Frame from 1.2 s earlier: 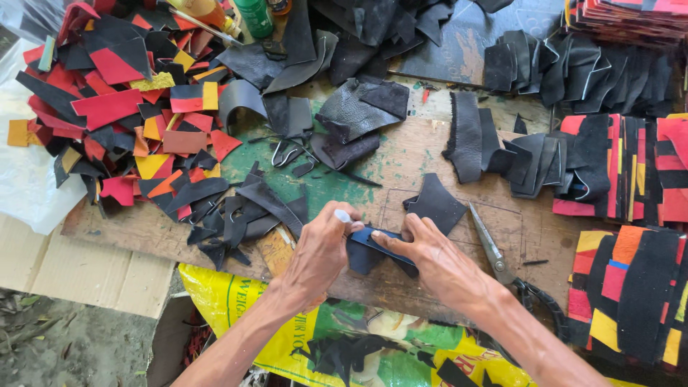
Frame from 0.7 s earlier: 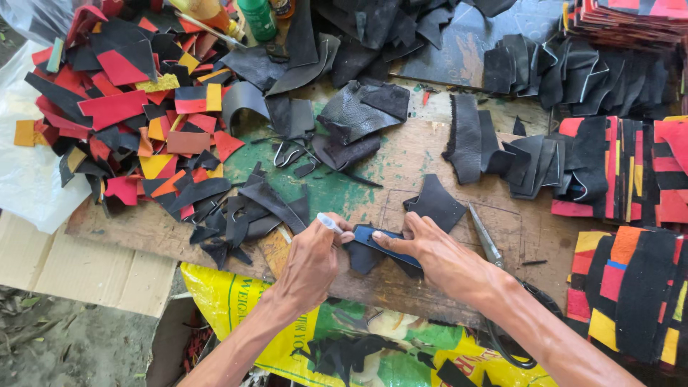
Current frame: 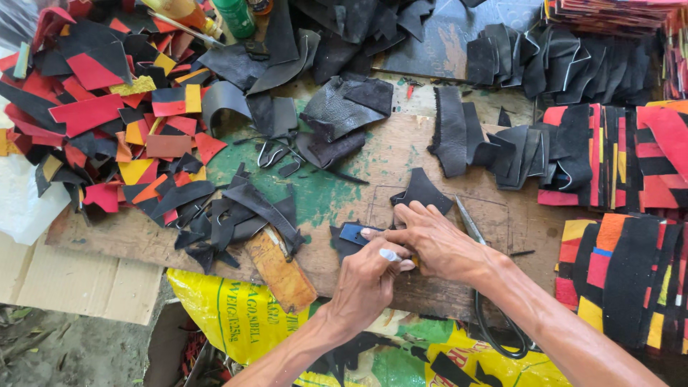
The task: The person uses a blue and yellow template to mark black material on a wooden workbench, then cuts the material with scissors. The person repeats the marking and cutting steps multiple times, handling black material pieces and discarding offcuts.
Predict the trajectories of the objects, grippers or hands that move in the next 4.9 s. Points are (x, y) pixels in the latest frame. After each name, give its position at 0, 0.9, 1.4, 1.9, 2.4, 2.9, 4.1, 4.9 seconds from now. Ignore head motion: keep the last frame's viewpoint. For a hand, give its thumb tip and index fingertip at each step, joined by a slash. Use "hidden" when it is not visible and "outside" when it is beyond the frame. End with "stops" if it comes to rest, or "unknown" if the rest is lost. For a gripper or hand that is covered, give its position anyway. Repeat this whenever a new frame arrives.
white pen: (390, 256) (315, 222) (314, 218) (360, 215) (387, 141) (314, 148) stops
blue and yellow template: (371, 240) (370, 244) (373, 243) (403, 247) (416, 250) (432, 297) (395, 339) (395, 339)
black leather piece: (414, 201) (414, 201) (414, 201) (414, 201) (414, 201) (394, 230) (356, 208) (380, 239)
black-handled scissors: (484, 253) (484, 253) (484, 253) (484, 253) (484, 253) (484, 253) (477, 298) (408, 315)
left hand: (394, 264)/(402, 256) (332, 236)/(331, 227) (327, 231)/(330, 222) (360, 226)/(354, 220) (380, 177)/(374, 175) (357, 245)/(339, 225) (347, 211)/(342, 184) (382, 249)/(369, 209)
right hand: (414, 270)/(368, 233) (421, 265)/(360, 233) (406, 276)/(366, 233) (381, 282)/(368, 238) (410, 277)/(395, 236) (428, 287)/(442, 252) (422, 343)/(420, 310) (394, 335)/(404, 312)

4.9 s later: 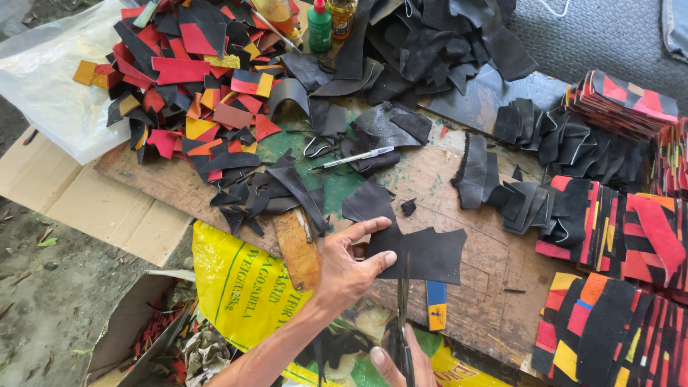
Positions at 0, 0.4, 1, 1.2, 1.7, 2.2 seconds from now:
black leather piece: (403, 242) (403, 243) (398, 241) (379, 222) (387, 236) (384, 259)
left hand: (394, 259)/(390, 222) (394, 259)/(391, 224) (393, 258)/(388, 223) (393, 259)/(390, 224) (396, 270)/(394, 233) (391, 279)/(392, 255)
right hand: (378, 350)/(388, 334) (379, 342)/(385, 340) (394, 348)/(394, 339) (390, 347)/(393, 347) (396, 336)/(392, 338) (389, 345)/(393, 325)

